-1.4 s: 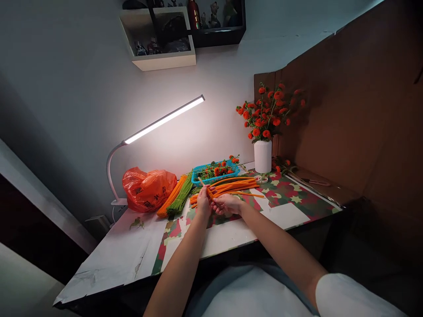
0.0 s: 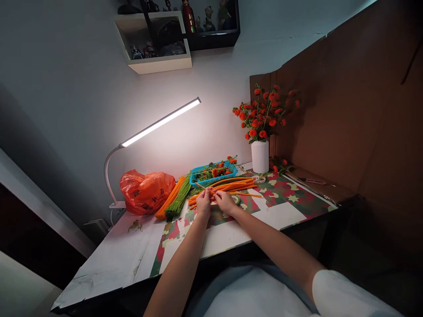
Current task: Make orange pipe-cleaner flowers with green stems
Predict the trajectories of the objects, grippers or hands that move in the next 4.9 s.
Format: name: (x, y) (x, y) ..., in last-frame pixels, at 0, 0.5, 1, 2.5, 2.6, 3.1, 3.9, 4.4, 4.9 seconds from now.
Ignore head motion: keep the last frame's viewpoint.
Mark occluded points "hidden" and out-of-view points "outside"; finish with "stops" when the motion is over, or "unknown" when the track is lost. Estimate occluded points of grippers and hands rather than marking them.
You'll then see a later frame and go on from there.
orange pipe cleaner: (211, 194) (210, 194) (212, 193) (207, 186) stops
thin wooden stick: (203, 188) (200, 189) (201, 187) (203, 181) (203, 181) (202, 185) (205, 179) (203, 181) (202, 184)

